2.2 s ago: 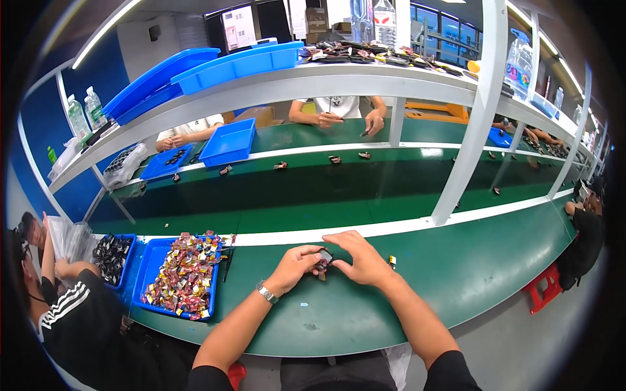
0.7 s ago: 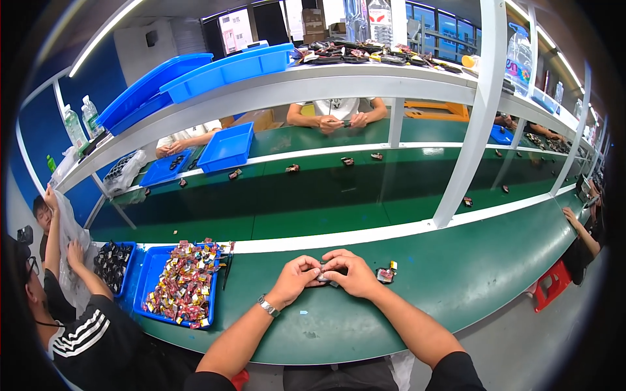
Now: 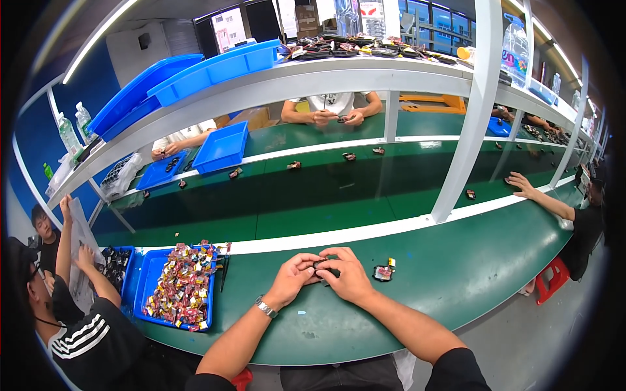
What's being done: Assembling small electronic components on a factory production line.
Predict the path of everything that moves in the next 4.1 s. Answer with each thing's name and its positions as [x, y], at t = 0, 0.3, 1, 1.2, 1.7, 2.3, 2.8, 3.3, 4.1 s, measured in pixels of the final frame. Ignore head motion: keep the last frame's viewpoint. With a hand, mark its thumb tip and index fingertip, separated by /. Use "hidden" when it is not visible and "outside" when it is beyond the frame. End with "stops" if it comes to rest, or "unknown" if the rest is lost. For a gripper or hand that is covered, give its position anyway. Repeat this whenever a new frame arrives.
small black casing with circuit board and battery: [320, 271] [320, 273] [322, 263] [323, 261] [326, 260] [330, 264] [328, 264] [337, 271] [323, 210]
small black casing with circuit board and battery: [383, 273] [383, 273] [383, 273] [383, 273] [383, 273] [383, 273] [383, 273] [383, 273] [351, 262]
right hand: [321, 274]/[320, 268] [321, 274]/[318, 268] [321, 275]/[319, 266] [321, 274]/[319, 266] [319, 276]/[313, 266] [323, 265]/[323, 259] [320, 268]/[321, 262] [341, 264]/[339, 249] [345, 271]/[344, 242]

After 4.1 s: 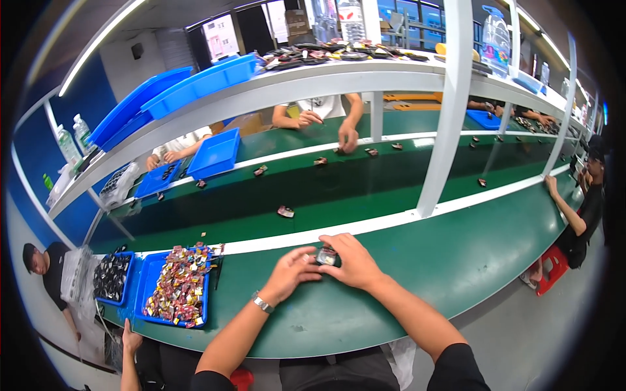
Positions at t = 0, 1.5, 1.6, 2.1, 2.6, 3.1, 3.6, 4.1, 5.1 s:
small black casing with circuit board and battery: [328, 257] [307, 273] [308, 272] [307, 274] [307, 275] [306, 276] [306, 268] stops
left hand: [305, 255]/[312, 248] [302, 269]/[307, 264] [302, 269]/[307, 265] [301, 270]/[303, 266] [302, 269]/[305, 265] [302, 270]/[305, 267] [300, 264]/[304, 255] stops
right hand: [326, 268]/[323, 240] [313, 268]/[310, 264] [312, 268]/[309, 265] [313, 270]/[309, 267] [313, 271]/[308, 267] [311, 273]/[308, 269] [309, 270]/[306, 265] [308, 266]/[304, 262] [303, 271]/[298, 264]

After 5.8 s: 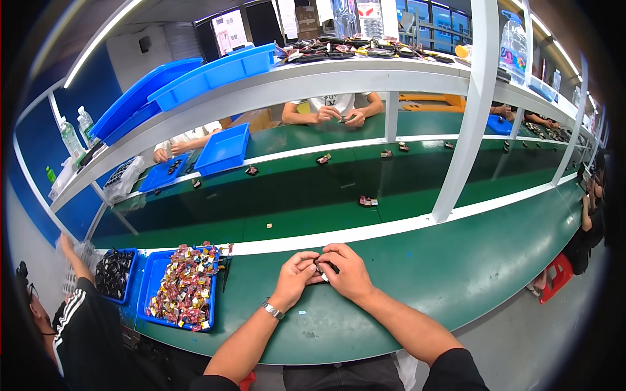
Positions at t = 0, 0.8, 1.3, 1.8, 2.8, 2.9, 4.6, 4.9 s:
small black casing with circuit board and battery: [368, 201] [368, 201] [365, 209] [344, 225] [416, 205] stops
small black casing with circuit board and battery: [321, 269] [325, 268] [329, 272] [329, 274] [327, 269] [326, 269] [328, 287] [326, 287]
left hand: [314, 265]/[317, 255] [319, 266]/[323, 256] [321, 270]/[327, 261] [322, 273]/[328, 263] [320, 267]/[324, 257] [321, 266]/[325, 256] [323, 279]/[324, 277] [321, 278]/[322, 279]
right hand: [323, 264]/[323, 259] [376, 220]/[380, 204] [374, 216]/[377, 199] [357, 234]/[360, 218] [337, 266]/[331, 255] [334, 267]/[327, 257] [334, 284]/[331, 282] [332, 285]/[330, 282]

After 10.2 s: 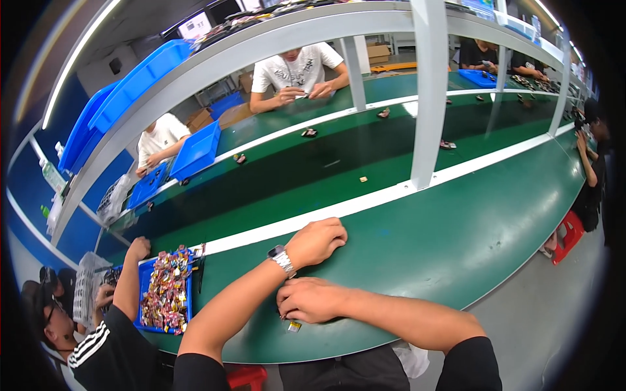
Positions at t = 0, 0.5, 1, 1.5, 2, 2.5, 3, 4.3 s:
small black casing with circuit board and battery: [291, 318] [286, 300] [280, 305] [282, 307] [284, 310] [286, 313] [283, 309] [293, 279]
left hand: [341, 242]/[341, 240] [273, 273]/[274, 273] [271, 299]/[272, 298] [271, 301]/[273, 299] [274, 307]/[277, 304] [277, 313]/[280, 309] [273, 306]/[273, 303] [288, 273]/[289, 266]
right hand: [289, 319]/[287, 318] [288, 298]/[283, 296] [284, 302]/[280, 299] [285, 302]/[282, 302] [287, 307]/[282, 303] [288, 310]/[285, 307] [285, 305]/[281, 302] [301, 280]/[295, 278]

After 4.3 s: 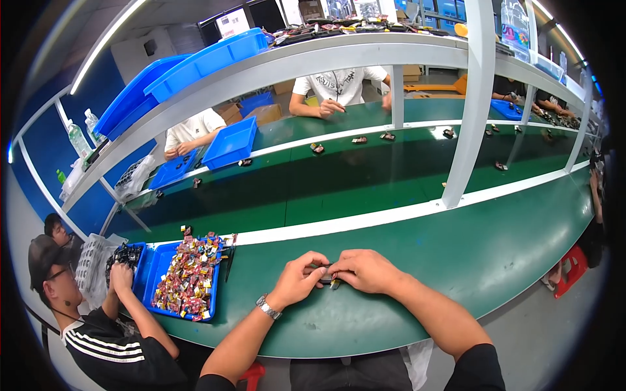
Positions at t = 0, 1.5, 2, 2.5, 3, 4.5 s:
small black casing with circuit board and battery: [329, 278] [330, 276] [328, 268] [329, 273] [326, 268] [326, 265]
right hand: [338, 279]/[331, 276] [333, 278]/[331, 274] [333, 271]/[330, 266] [332, 274]/[329, 270] [328, 273]/[326, 266] [327, 266]/[328, 258]

